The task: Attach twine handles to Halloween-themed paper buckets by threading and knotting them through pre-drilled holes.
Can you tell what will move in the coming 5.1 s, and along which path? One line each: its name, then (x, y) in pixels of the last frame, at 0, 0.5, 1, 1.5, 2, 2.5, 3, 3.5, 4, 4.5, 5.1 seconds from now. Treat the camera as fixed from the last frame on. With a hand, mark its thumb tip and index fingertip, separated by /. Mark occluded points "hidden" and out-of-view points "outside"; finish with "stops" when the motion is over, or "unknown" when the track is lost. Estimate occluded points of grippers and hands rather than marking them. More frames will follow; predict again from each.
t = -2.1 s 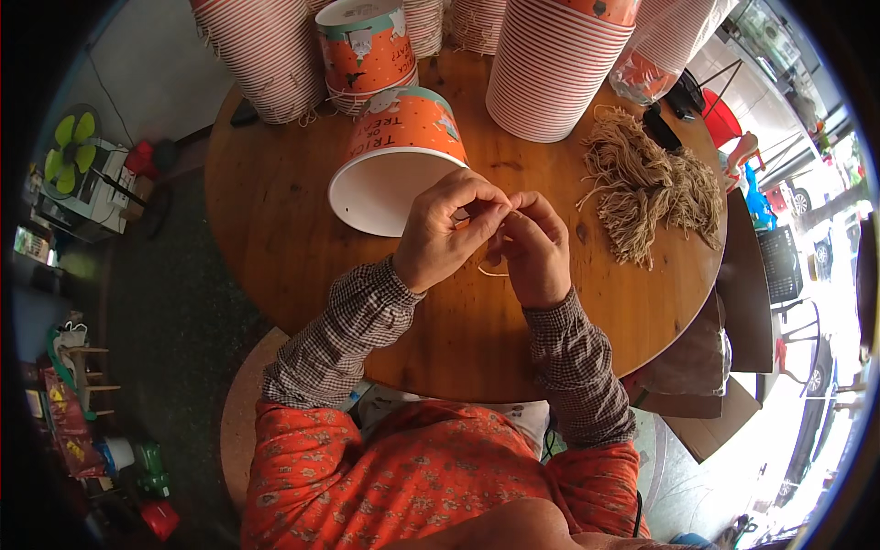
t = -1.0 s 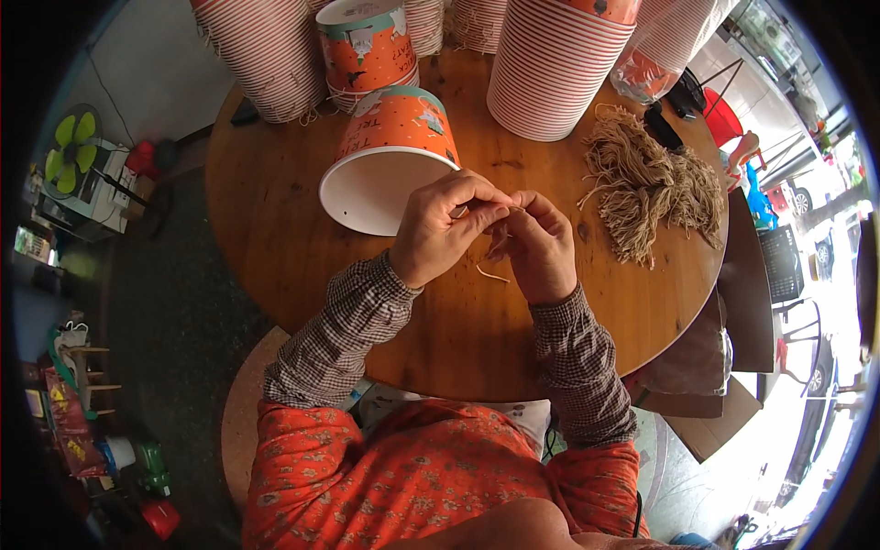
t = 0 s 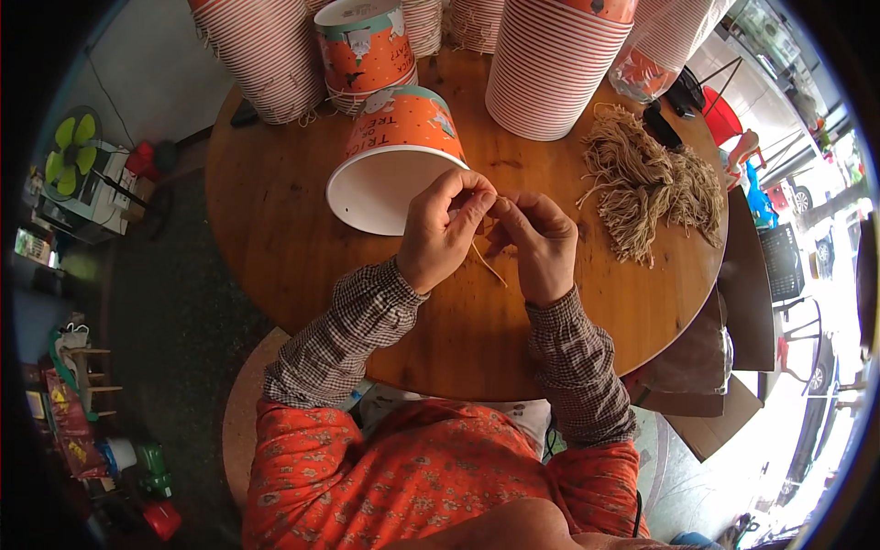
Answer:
orange Halloween paper bucket: (397, 158) (409, 157) (400, 158) (399, 158) (402, 157) (392, 158) (394, 159) (394, 159) (415, 156) (408, 157) (407, 159)
strand of tan twine: (487, 216) (496, 207) (491, 211) (501, 209) stops
left hand: (488, 194)/(487, 195) (488, 192)/(491, 195) (479, 185)/(485, 187) (492, 201)/(491, 196) (491, 202)/(491, 202) (489, 196)/(491, 196) (492, 200)/(496, 197) (495, 208)/(498, 202) (479, 194)/(494, 199) (489, 203)/(503, 205) (493, 203)/(499, 204)
right hand: (503, 202)/(499, 204) (522, 196)/(516, 201) (505, 210)/(502, 210) (531, 191)/(523, 195) (523, 196)/(519, 202) (511, 202)/(508, 197) (507, 209)/(508, 201) (506, 208)/(506, 200) (512, 205)/(509, 197) (511, 206)/(510, 198) (520, 198)/(516, 199)

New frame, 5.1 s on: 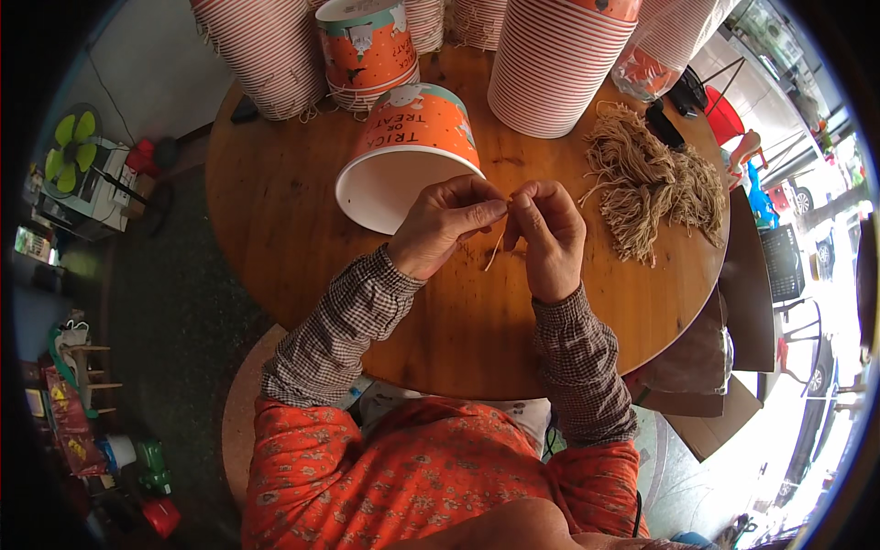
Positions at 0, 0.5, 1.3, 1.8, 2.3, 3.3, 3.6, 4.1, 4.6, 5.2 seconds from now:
orange Halloween paper bucket: (410, 155) (414, 156) (421, 157) (396, 163) (424, 141) (402, 152) (405, 149) (412, 151) (467, 121) (467, 121)
strand of tan twine: (509, 210) (513, 207) (516, 222) (542, 220) (557, 196) (552, 184) (540, 142) (512, 194) (555, 170) (526, 169)
left hand: (497, 201)/(502, 201) (496, 203)/(497, 209) (508, 226)/(506, 225) (504, 225)/(505, 216) (484, 197)/(478, 192) (456, 161)/(481, 148) (417, 115)/(448, 97) (425, 97)/(424, 57) (541, 217)/(557, 198) (531, 222)/(542, 209)
right hand: (523, 196)/(520, 197) (544, 186)/(533, 190) (528, 200)/(532, 197) (598, 178)/(597, 166) (678, 190)/(678, 195) (686, 225)/(676, 216) (679, 226)/(667, 220) (606, 221)/(601, 220) (573, 219)/(568, 214) (552, 208)/(544, 201)

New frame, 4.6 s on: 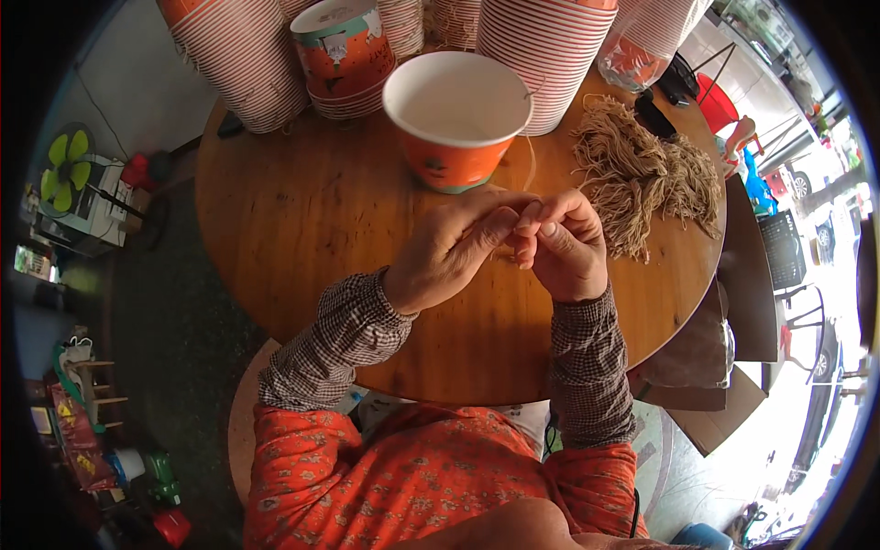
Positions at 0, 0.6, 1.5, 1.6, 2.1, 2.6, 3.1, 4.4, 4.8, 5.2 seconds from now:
strand of tan twine: (531, 172) (502, 173) (516, 179) (512, 185) (504, 188) stops
left hand: (517, 223)/(536, 201) (510, 227)/(522, 213) (488, 190)/(486, 195) (491, 195)/(488, 200) (498, 200)/(491, 200) (490, 185)/(491, 209) (492, 198)/(488, 206) (488, 216)/(477, 209) (486, 219)/(478, 216) (489, 239)/(488, 231)
right hand: (553, 223)/(547, 218) (531, 212)/(522, 205) (571, 179)/(566, 165) (564, 181)/(564, 163) (506, 210)/(503, 202) (516, 207)/(519, 206) (506, 211)/(507, 209) (508, 203)/(507, 207) (494, 217)/(492, 218) (487, 231)/(486, 223)

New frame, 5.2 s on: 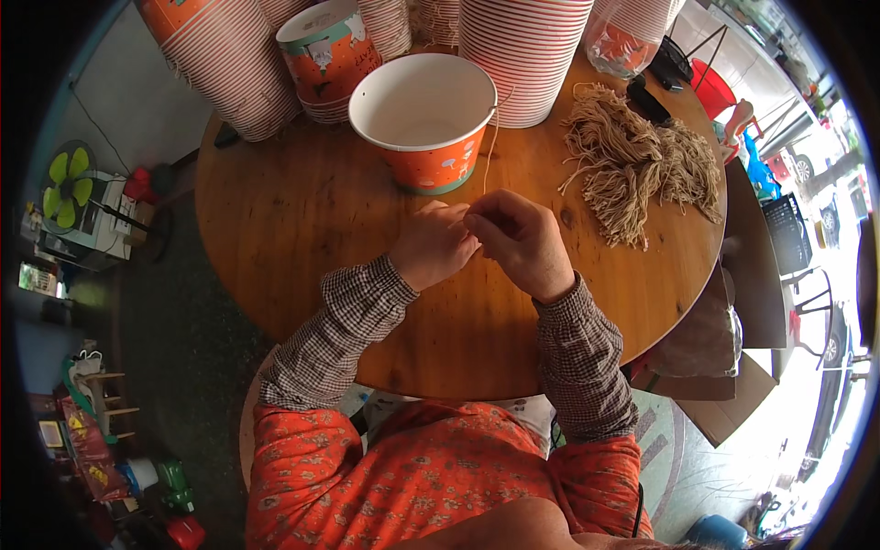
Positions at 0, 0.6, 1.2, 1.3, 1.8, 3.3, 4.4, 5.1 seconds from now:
left hand: (479, 233)/(478, 225) (480, 238)/(480, 230) (480, 240)/(477, 225) (484, 246)/(482, 228) (474, 213)/(474, 197) (468, 192)/(469, 196) (474, 193)/(475, 210) (467, 190)/(468, 203)
right hand: (473, 224)/(472, 216) (466, 228)/(467, 223) (467, 227)/(468, 223) (467, 228)/(468, 224) (474, 219)/(474, 213) (484, 208)/(490, 201) stops

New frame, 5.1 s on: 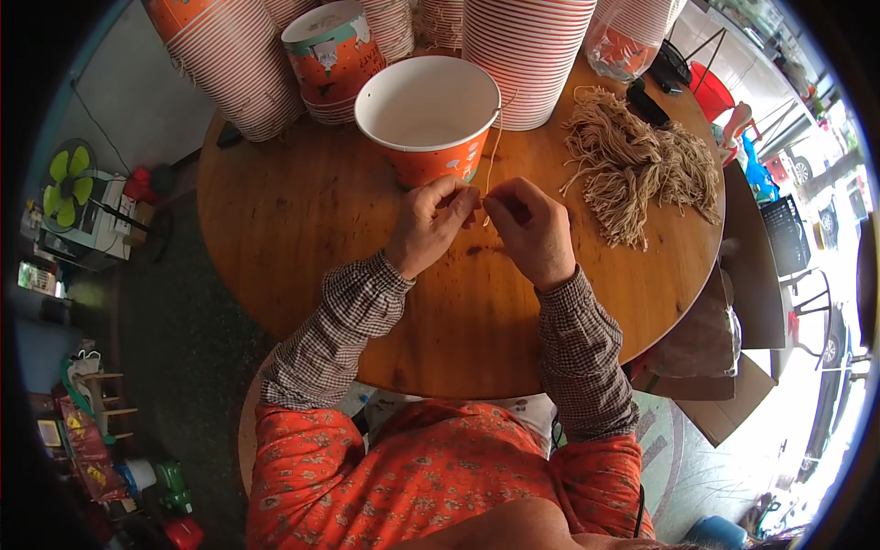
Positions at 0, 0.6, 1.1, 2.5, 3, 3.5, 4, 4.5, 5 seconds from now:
left hand: (473, 191)/(474, 203) (486, 211)/(486, 208) (483, 217)/(479, 211) unknown

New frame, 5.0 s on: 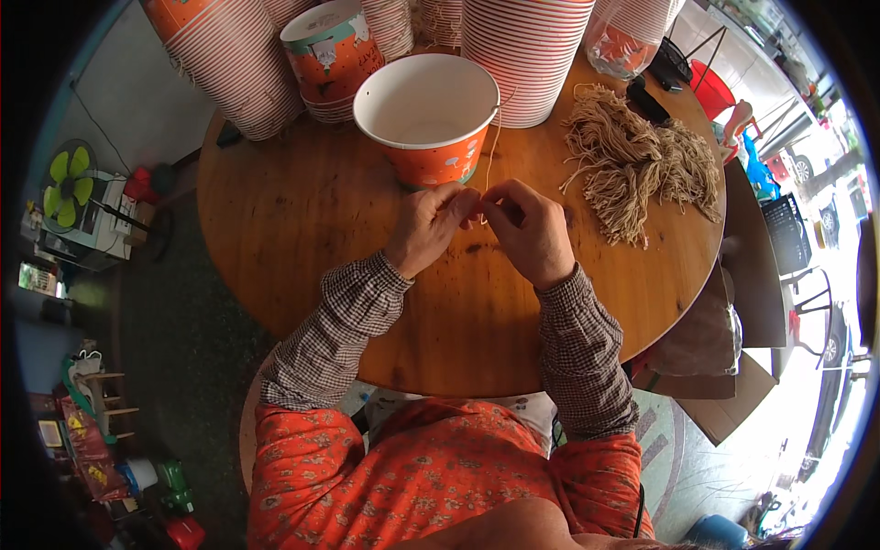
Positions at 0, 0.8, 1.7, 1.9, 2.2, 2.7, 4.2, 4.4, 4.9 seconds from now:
orange Halloween paper bucket: (428, 121) (428, 121) (428, 121) (428, 121) (428, 121) (428, 121) (418, 112) (407, 121) (401, 133)
strand of tan twine: (487, 181) (486, 181) (487, 180) (488, 179) (487, 180) (485, 179) (478, 173) (483, 167) (474, 163)
left hand: (472, 195)/(477, 204) (472, 191)/(478, 207) (473, 194)/(478, 208) (473, 196)/(477, 207) (471, 198)/(476, 203) (470, 195)/(473, 195) (361, 129)/(366, 107) (435, 154)/(435, 118) (335, 152)/(346, 130)
right hand: (491, 209)/(494, 205) (489, 209)/(492, 207) (486, 211)/(491, 207) (488, 209)/(492, 205) (489, 211)/(494, 204) (487, 206)/(494, 203) (495, 197)/(497, 198) (501, 194)/(503, 195) (506, 188)/(508, 190)

